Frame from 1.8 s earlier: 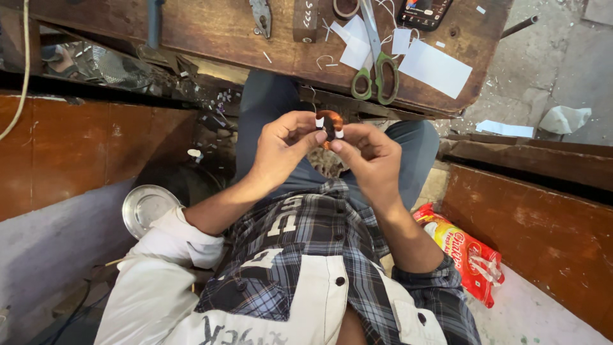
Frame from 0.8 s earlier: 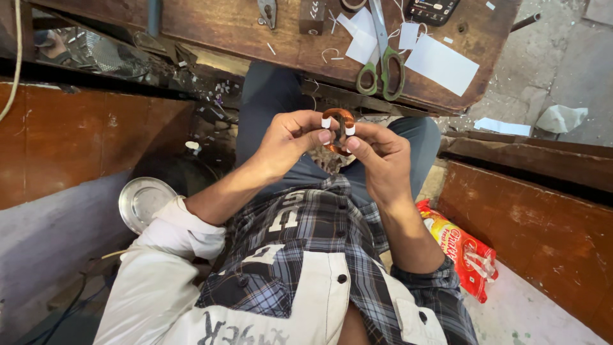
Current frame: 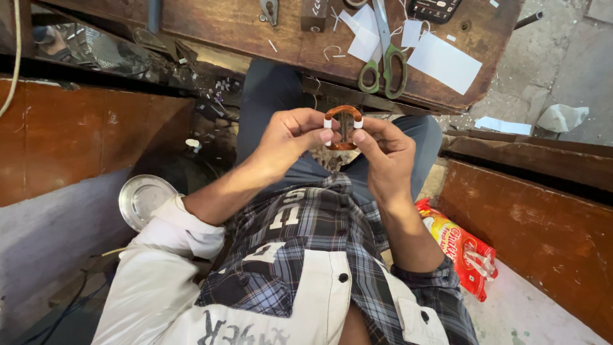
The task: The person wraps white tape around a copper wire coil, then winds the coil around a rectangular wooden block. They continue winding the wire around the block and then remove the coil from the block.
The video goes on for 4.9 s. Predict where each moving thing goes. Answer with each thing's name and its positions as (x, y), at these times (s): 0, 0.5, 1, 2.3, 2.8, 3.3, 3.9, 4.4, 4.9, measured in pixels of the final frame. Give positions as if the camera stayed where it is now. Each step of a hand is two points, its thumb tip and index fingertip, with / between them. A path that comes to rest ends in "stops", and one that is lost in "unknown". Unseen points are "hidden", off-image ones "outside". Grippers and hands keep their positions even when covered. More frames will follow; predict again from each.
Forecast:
copper wire coil with white and black tape: (343, 127) (342, 125) (343, 125) (347, 133) (346, 161) (344, 139) (341, 114) (316, 80) (327, 86)
left hand: (329, 133)/(335, 125) (329, 132)/(334, 125) (330, 138)/(335, 128) (336, 141)/(341, 137) (327, 168)/(343, 174) (343, 186)/(341, 205) (316, 103)/(340, 101) (284, 66)/(303, 66) (298, 78)/(311, 79)
right hand: (358, 135)/(359, 120) (355, 134)/(357, 120) (352, 133)/(352, 118) (361, 142)/(353, 110) (378, 162)/(343, 167) (358, 198)/(351, 215) (367, 129)/(368, 93) (363, 141)/(353, 138) (343, 129)/(347, 120)

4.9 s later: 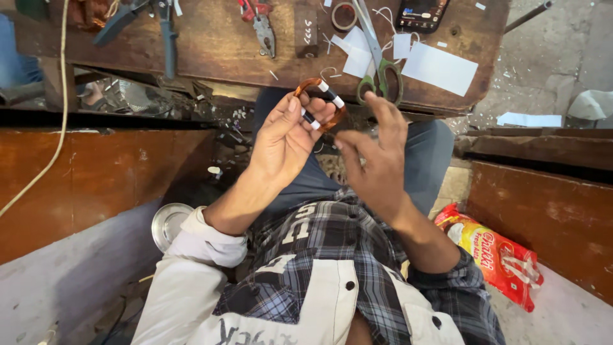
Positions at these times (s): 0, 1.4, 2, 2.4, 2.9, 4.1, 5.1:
copper wire coil with white and black tape: (319, 104) (353, 149) (354, 150) (351, 139) (344, 147) (342, 156) (339, 156)
left hand: (292, 101)/(304, 100) (338, 159)/(347, 161) (342, 152)/(350, 159) (338, 145)/(347, 140) (339, 151)/(334, 132) (331, 156)/(332, 147) (325, 153)/(325, 146)
right hand: (338, 142)/(341, 134) (363, 141)/(366, 117) (355, 147)/(366, 116) (359, 140)/(365, 120) (357, 145)/(357, 129) (358, 146)/(354, 136) (353, 149)/(354, 139)

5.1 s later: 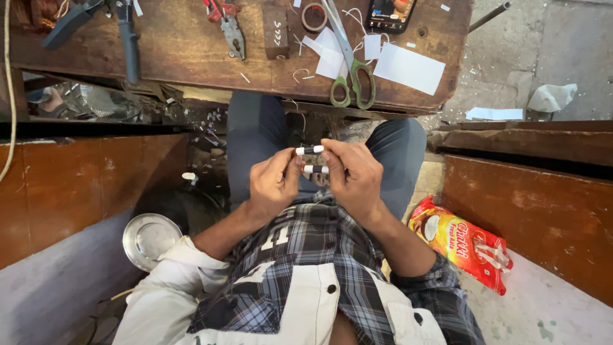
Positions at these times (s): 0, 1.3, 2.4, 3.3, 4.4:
copper wire coil with white and black tape: (312, 159) (317, 153) (319, 162) (324, 148) (317, 147)
left hand: (299, 156)/(298, 149) (301, 158)/(301, 148) (307, 161)/(301, 158) (316, 160)/(316, 152) (314, 168)/(316, 160)

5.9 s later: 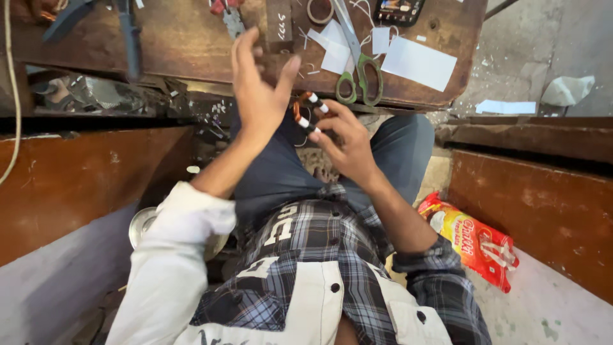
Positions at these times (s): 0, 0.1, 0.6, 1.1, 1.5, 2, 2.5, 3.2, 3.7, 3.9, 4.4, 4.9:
copper wire coil with white and black tape: (310, 112) (316, 100) (324, 85) (295, 59) (300, 62) (302, 65) (302, 66) (302, 63) (297, 64) hidden hidden hidden
brown rectangular block with white writing: (280, 26) (280, 26) (277, 44) (274, 44) (285, 53) (286, 57) (288, 59) (288, 58) (285, 55) (289, 58) stops
left hand: (295, 63)/(253, 32) (306, 46)/(250, 9) (276, 60)/(260, 30) (278, 64)/(260, 33) (292, 78)/(274, 48) (260, 82)/(271, 56) (257, 74)/(269, 65) (256, 78)/(263, 65) (258, 58)/(256, 24) (272, 53)/(281, 18) (274, 52)/(287, 35) (271, 47)/(284, 34)
right hand: (314, 137)/(320, 128) (315, 122)/(321, 114) (321, 108)/(328, 98) (294, 81)/(299, 67) (294, 80)/(294, 65) (298, 87)/(295, 73) (298, 86)/(298, 74) (299, 83)/(298, 72) (307, 71)/(315, 38) (305, 68)/(304, 29) (305, 60)/(296, 34) (308, 63)/(301, 36)

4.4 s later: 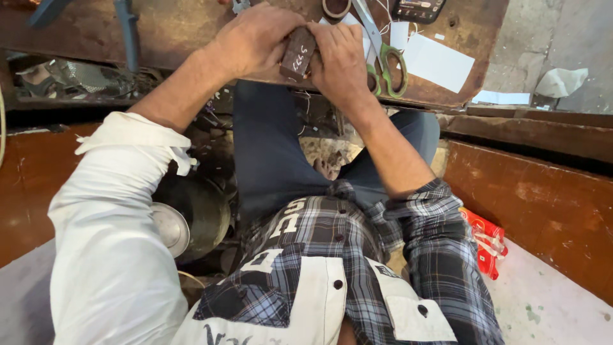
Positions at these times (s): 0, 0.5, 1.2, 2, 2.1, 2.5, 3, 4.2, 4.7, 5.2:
copper wire coil with white and black tape: hidden hidden (325, 55) (320, 55) (321, 54) (323, 53) hidden hidden (298, 62) (284, 90)
brown rectangular block with white writing: (298, 55) (299, 52) (305, 51) (303, 56) (303, 54) (304, 53) (302, 56) (301, 63) (314, 72) (297, 100)
left hand: (284, 42)/(299, 24) (281, 36)/(296, 23) (286, 48)/(292, 28) (284, 45)/(293, 33) (283, 46)/(292, 31) (286, 46)/(290, 31) (284, 47)/(291, 39) (268, 36)/(253, 3) (256, 37)/(239, 6) (252, 83)/(276, 60)
right hand: (317, 51)/(310, 24) (320, 55)/(314, 26) (319, 59)/(328, 39) (316, 59)/(325, 36) (318, 62)/(324, 36) (319, 58)/(325, 34) (317, 60)/(321, 29) (294, 86)/(307, 31) (295, 102)/(323, 39) (288, 113)/(309, 82)

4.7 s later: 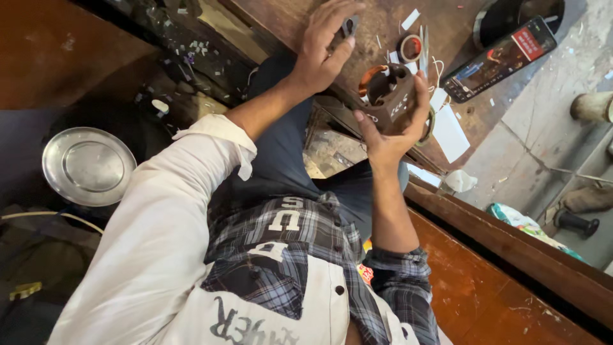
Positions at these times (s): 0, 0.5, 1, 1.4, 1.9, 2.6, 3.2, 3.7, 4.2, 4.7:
copper wire coil with white and black tape: (380, 83) (369, 101) (366, 96) (376, 96) (372, 124) (357, 119) (388, 94) (378, 88) (383, 81) (382, 82)
brown rectangular block with white writing: (393, 100) (379, 117) (372, 117) (381, 115) (361, 113) (347, 107) (385, 80) (374, 73) stops
small brown tape roll: (411, 48) (411, 48) (411, 48) (411, 48) (411, 48) (375, 73) hidden hidden hidden hidden
left hand: (350, 39)/(358, 6) (352, 81)/(374, 73) (355, 114)/(370, 89) (365, 123)/(382, 90) (345, 119)/(358, 87) (331, 110)/(344, 75) (375, 65)/(372, 62) (359, 55)/(354, 57) (366, 55)/(367, 50) (367, 58)/(371, 57)
right hand: (354, 113)/(416, 80) (349, 120)/(411, 111) (347, 127)/(401, 111) (364, 137)/(449, 122) (414, 83)/(428, 70) (377, 94)/(378, 80) (364, 102)/(418, 66) (356, 100)/(407, 62) (364, 108)/(381, 93) (369, 101)/(381, 94)

